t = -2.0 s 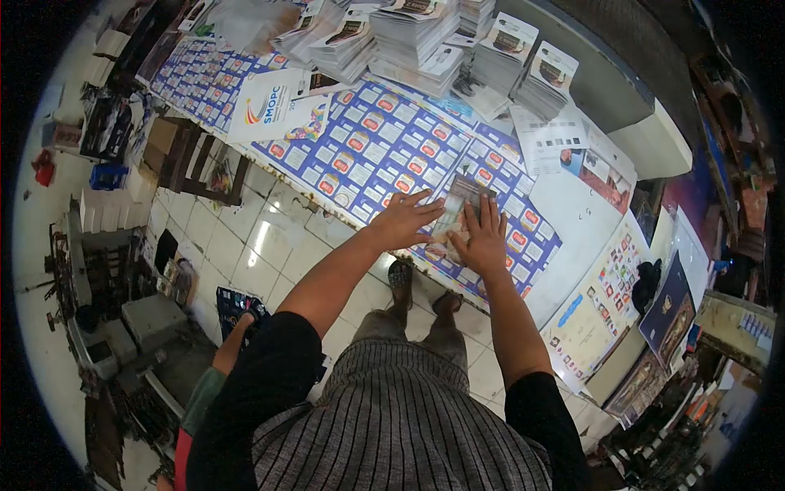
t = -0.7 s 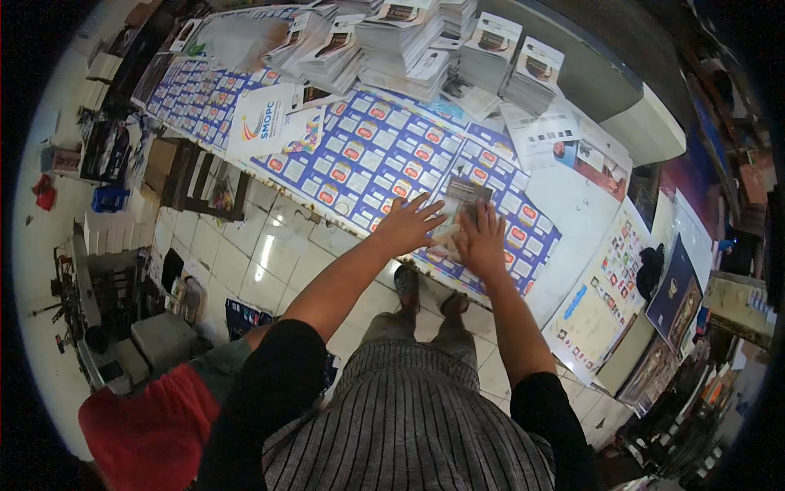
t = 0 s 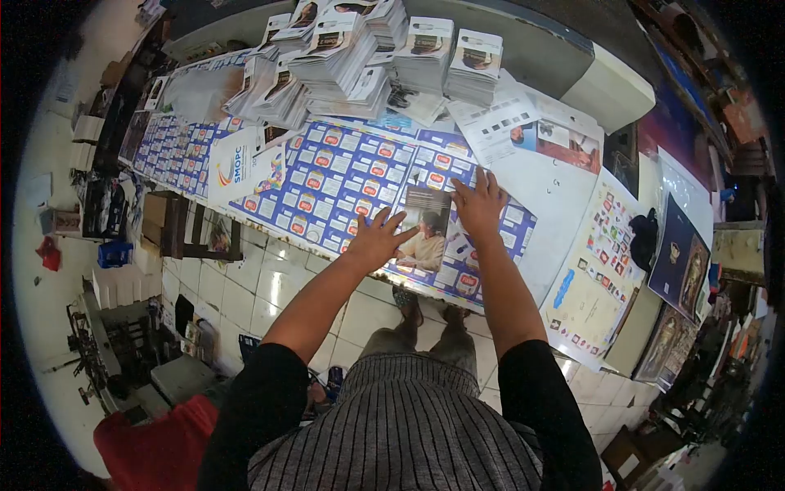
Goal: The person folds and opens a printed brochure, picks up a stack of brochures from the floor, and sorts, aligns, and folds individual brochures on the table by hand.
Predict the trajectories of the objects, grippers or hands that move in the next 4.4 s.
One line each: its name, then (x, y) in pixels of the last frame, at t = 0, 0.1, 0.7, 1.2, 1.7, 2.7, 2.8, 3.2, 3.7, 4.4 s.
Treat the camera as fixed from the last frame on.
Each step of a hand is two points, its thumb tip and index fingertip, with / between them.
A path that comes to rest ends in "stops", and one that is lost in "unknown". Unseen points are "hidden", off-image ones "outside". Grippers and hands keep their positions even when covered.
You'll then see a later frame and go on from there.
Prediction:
folded white brochure with portrait photos: (423, 228) (423, 228) (425, 230) (409, 230) (401, 348) (308, 369) (287, 359) (222, 250) (247, 196) (159, 184)
left hand: (397, 254)/(414, 226) (397, 253)/(414, 226) (399, 253)/(417, 225) (409, 249)/(406, 226) (388, 361)/(385, 355) (296, 378)/(296, 374) (274, 370)/(276, 366) (188, 305)/(197, 303) (205, 286)/(208, 282) (226, 338)/(228, 340)
right hand: (455, 193)/(457, 175) (456, 192)/(462, 166) (433, 275)/(459, 231) (405, 247)/(420, 248) (399, 343)/(397, 337) (313, 360)/(304, 340) (293, 345)/(293, 331) (226, 229)/(240, 224) (259, 202)/(264, 196) (166, 186)/(165, 181)

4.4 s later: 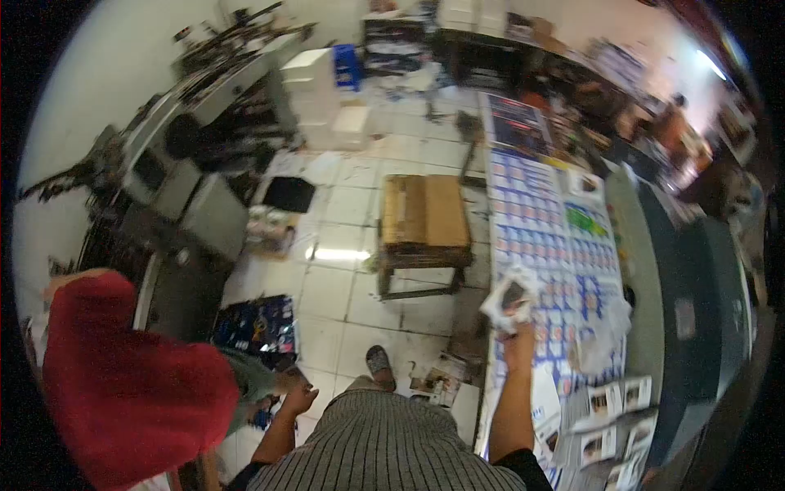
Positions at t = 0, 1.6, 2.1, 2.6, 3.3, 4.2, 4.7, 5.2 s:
left hand: (319, 391)/(312, 382) (226, 245)/(225, 251) (259, 229)/(257, 243) (272, 243)/(266, 245) (266, 242)/(257, 252) (262, 229)/(251, 226) (261, 224)/(252, 224) (268, 220)/(267, 224)
right hand: (513, 321)/(517, 313) (279, 54)/(283, 37) (290, 203)/(295, 197) (277, 222)/(278, 216) (279, 231)/(289, 230) (285, 238)/(286, 240) (283, 230)/(285, 233) (297, 225)/(291, 230)

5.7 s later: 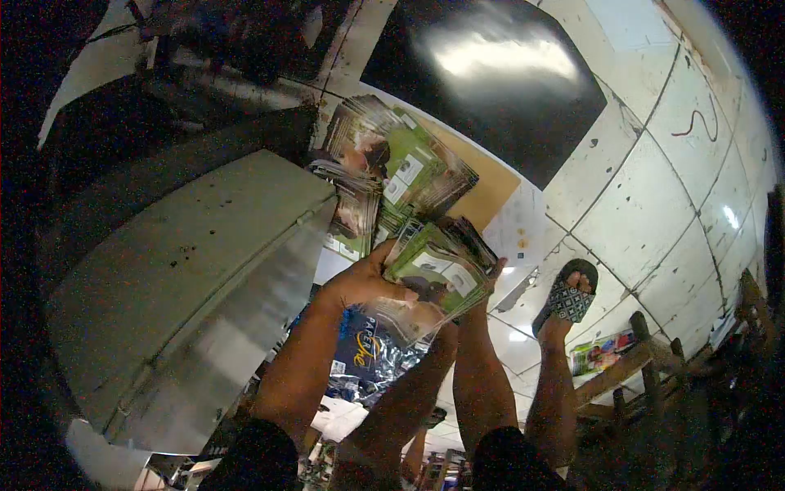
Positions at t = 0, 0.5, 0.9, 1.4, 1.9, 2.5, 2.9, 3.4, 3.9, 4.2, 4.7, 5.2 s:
stack of green brochures: (434, 279) (512, 405) outside hidden hidden outside outside outside outside stops
left hand: (414, 292)/(408, 241) (507, 447)/(498, 374) unknown
right hand: (502, 253)/(466, 232) (590, 374)/(550, 339) outside/(621, 477) unknown

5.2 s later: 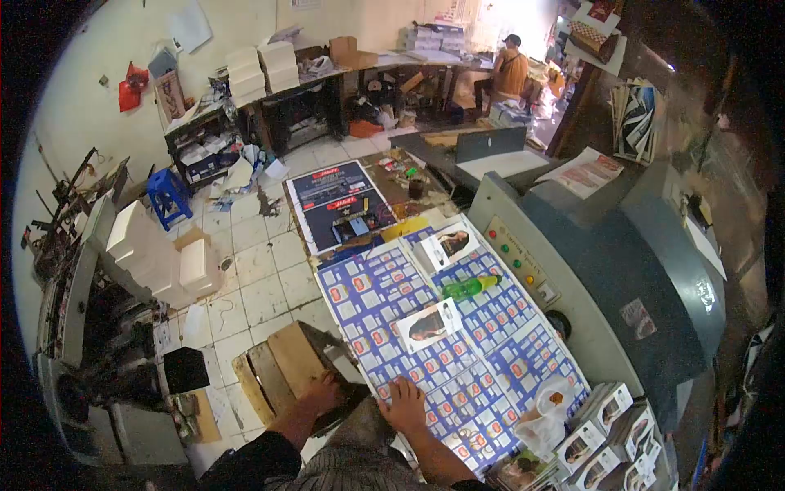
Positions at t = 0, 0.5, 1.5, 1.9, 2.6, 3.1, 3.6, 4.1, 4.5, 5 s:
left hand: (343, 399)/(338, 380) (323, 418)/(326, 403) (368, 328)/(371, 306) (369, 326)/(372, 306) (360, 319)/(365, 301) (362, 324)/(367, 305) (361, 331)/(371, 313) (362, 334)/(372, 318) (362, 330)/(372, 314) (336, 229)/(334, 228)
right hand: (381, 397)/(393, 379) (378, 397)/(392, 379) (383, 387)/(395, 377) (378, 389)/(396, 380) (375, 374)/(399, 369) (373, 368)/(397, 366) (384, 372)/(401, 368) stops

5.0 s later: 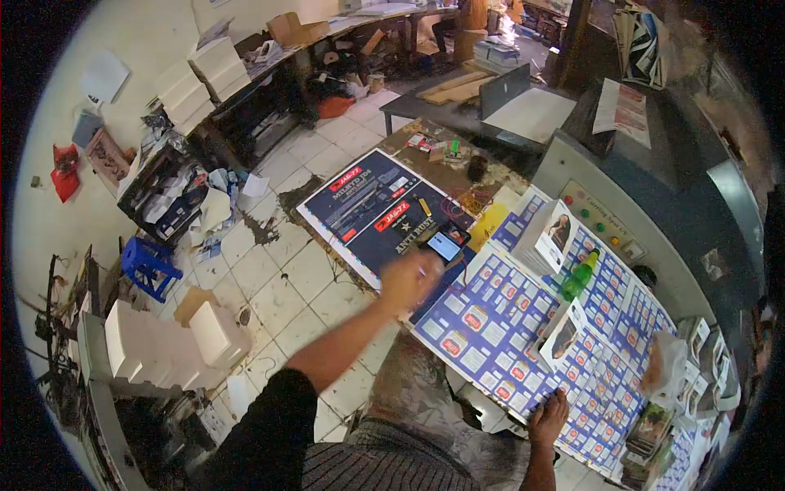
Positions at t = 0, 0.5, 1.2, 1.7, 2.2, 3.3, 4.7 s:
left hand: (437, 272)/(428, 270) (381, 190)/(368, 186) (371, 362)/(367, 350) (376, 452)/(410, 440) (428, 484)/(458, 477) unknown
right hand: (542, 403)/(553, 392) (541, 429)/(560, 419) (374, 399)/(389, 360) (481, 427)/(476, 417) (490, 433)/(486, 419) (421, 430)/(430, 396) (355, 422)/(350, 391)

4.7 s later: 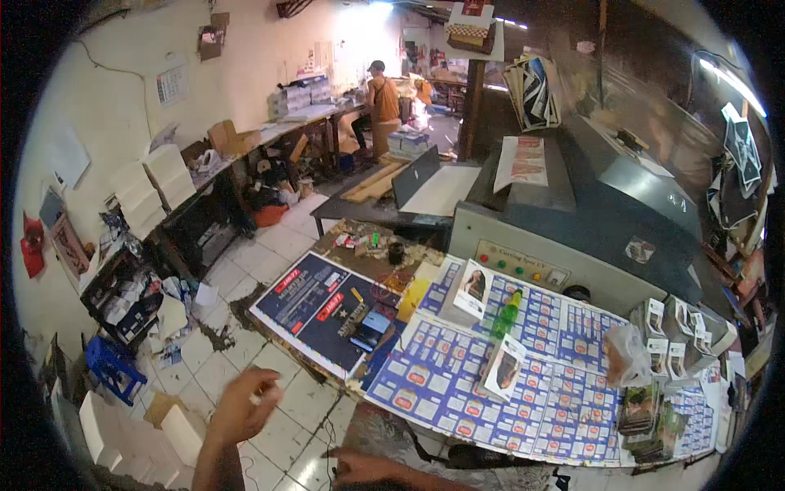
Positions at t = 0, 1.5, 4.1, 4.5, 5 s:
left hand: (279, 392)/(275, 371) (406, 473)/(408, 467) (416, 435)/(424, 422) (390, 411)/(390, 401) (385, 405)/(384, 397)
right hand: (333, 476)/(322, 452) outside/(436, 469) unknown

